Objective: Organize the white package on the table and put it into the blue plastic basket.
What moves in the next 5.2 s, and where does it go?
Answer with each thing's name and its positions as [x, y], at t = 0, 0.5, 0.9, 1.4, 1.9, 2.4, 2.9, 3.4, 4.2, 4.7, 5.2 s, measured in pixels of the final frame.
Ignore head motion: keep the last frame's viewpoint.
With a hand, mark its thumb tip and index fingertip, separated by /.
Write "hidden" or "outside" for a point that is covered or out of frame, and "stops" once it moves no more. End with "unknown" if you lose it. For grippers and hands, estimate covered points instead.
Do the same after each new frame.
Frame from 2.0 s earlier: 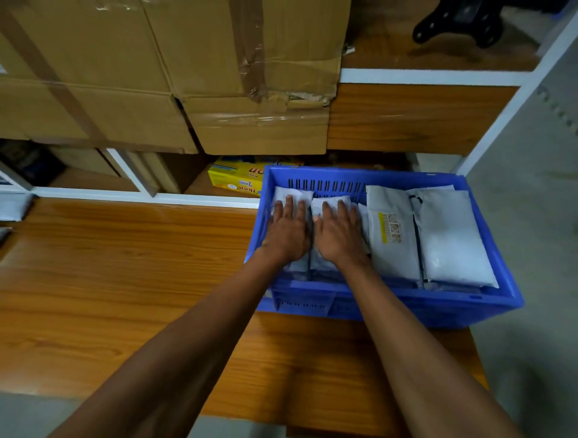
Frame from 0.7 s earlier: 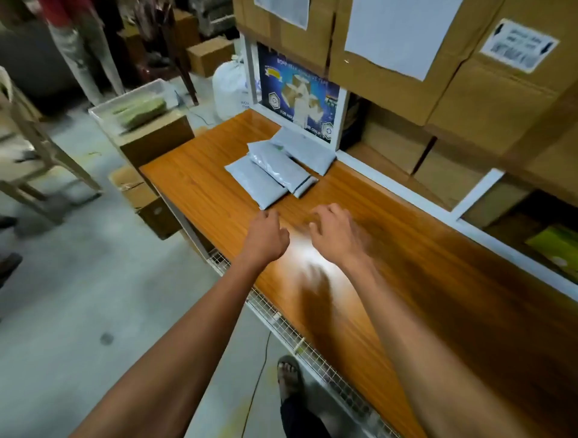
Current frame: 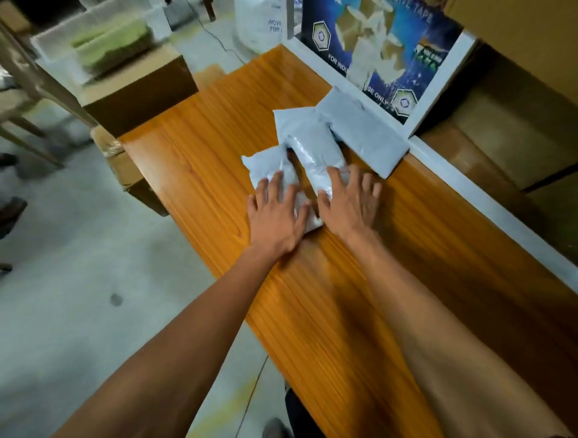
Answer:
white plastic package: [281, 188] [282, 212] [297, 317] outside outside outside outside outside stops
glossy white plastic package: [323, 163] [336, 197] [367, 324] outside hidden hidden outside outside stops
white package with green sticker: [291, 120] [291, 120] [291, 120] [291, 120] [291, 120] [291, 120] [291, 120] [291, 120] [291, 120] [291, 120] [313, 126]
left hand: [307, 203]/[297, 189] [308, 217]/[292, 181] [320, 332]/[314, 290] outside unknown
right hand: [322, 193]/[333, 173] [315, 210]/[327, 172] [338, 332]/[354, 299] outside unknown

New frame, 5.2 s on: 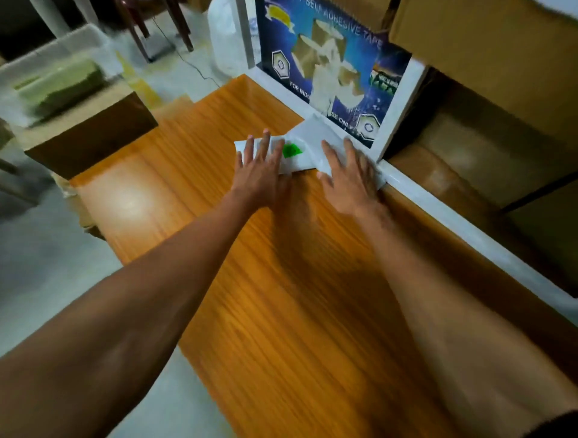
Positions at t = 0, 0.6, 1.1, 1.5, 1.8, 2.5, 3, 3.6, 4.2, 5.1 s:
white package with green sticker: [275, 154] [286, 180] [307, 324] outside outside hidden hidden hidden hidden hidden
long white plastic package: [336, 152] [352, 195] [395, 336] outside hidden hidden hidden hidden hidden hidden
left hand: [289, 176]/[279, 141] [316, 194]/[313, 158] [334, 329]/[331, 286] outside outside unknown
right hand: [321, 174]/[327, 143] [326, 204]/[336, 169] [367, 336]/[384, 299] outside unknown

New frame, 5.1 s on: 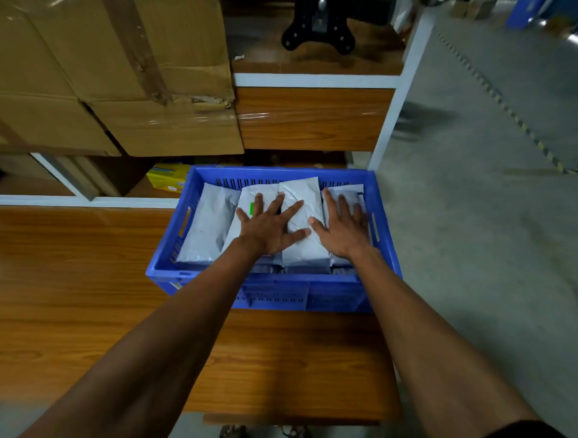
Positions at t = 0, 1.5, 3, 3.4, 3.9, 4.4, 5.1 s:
white package with green sticker: [254, 222] [254, 222] [238, 225] [236, 227] [235, 252] [264, 287] outside
long white plastic package: [303, 220] [303, 220] [286, 229] [285, 232] [289, 262] [327, 324] outside
blue plastic basket: [278, 238] [294, 237] [273, 251] [270, 253] [272, 281] [298, 341] outside
left hand: [309, 230]/[301, 200] [212, 210]/[210, 217] [193, 222]/[185, 230] [166, 200]/[187, 232] [156, 230]/[183, 257] [184, 249]/[202, 282] [348, 382]/[346, 432]
right hand: [312, 219]/[327, 192] [254, 202]/[257, 187] [352, 219]/[349, 229] [370, 202]/[347, 230] [379, 226]/[358, 256] [460, 313]/[416, 336] outside

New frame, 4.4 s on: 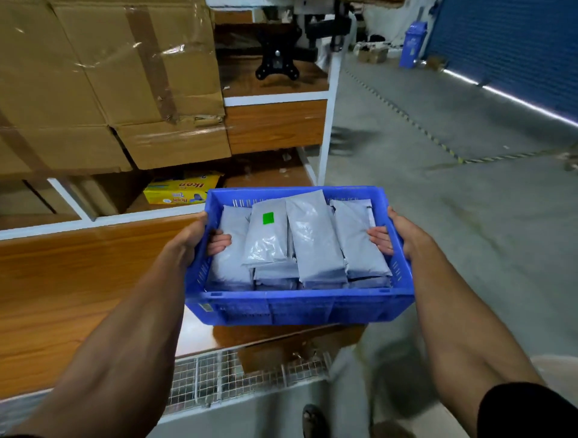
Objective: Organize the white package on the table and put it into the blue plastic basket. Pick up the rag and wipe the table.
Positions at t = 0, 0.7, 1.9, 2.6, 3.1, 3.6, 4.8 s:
white package with green sticker: [267, 231] [395, 317] outside outside outside outside outside
long white plastic package: [315, 235] [466, 369] outside outside outside stops
blue plastic basket: [299, 255] [422, 365] outside outside outside outside outside
left hand: [207, 211]/[223, 235] [335, 252]/[341, 285] [489, 361]/[474, 383] [467, 377]/[454, 396] [454, 377]/[440, 397] [453, 384]/[433, 384] outside
right hand: [388, 206]/[370, 233] outside/[570, 424] outside outside outside outside outside

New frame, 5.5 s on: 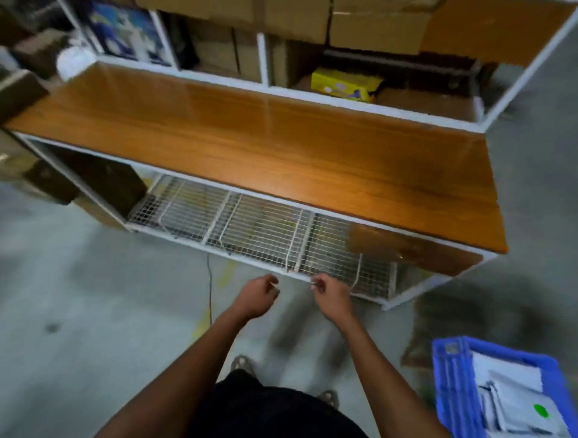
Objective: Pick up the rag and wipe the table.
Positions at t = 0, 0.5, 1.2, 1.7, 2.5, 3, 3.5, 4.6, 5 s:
green rag: hidden outside outside outside outside outside outside [57, 90] [84, 97]
left hand: [277, 290]/[275, 283] [134, 281]/[136, 281] [39, 202]/[42, 205] outside outside outside/[8, 59] outside [56, 72]/[56, 65] [81, 78]/[80, 73]
right hand: [314, 288]/[311, 283] [183, 258]/[182, 256] [67, 176]/[65, 177] [27, 117]/[26, 115] [52, 91]/[63, 85] [55, 84]/[66, 77] [55, 84]/[67, 79] [64, 77]/[67, 80] [91, 80]/[93, 86]

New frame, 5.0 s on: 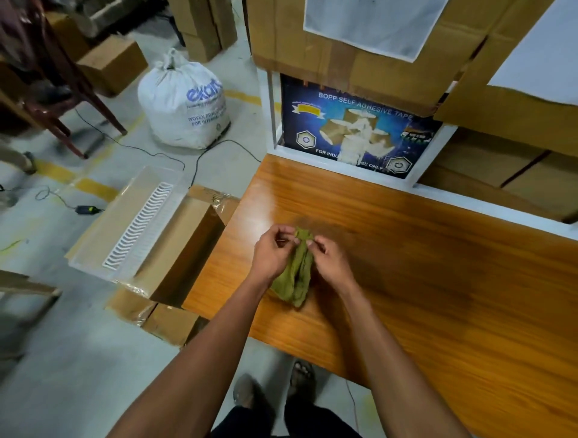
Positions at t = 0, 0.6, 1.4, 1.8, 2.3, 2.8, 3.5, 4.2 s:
green rag: [294, 269] [295, 256] [277, 234] [269, 224] [273, 204] [273, 202] [256, 234] [264, 220]
left hand: [296, 242]/[294, 234] [263, 223]/[263, 221] [297, 232]/[289, 220] [295, 224]/[296, 202] [300, 201]/[301, 184] [300, 198]/[300, 181] [287, 229]/[285, 207] [292, 216]/[291, 196]
right hand: [307, 241]/[304, 247] [333, 236]/[328, 239] [329, 237]/[341, 221] [318, 223]/[331, 206] [316, 216]/[329, 199] stops

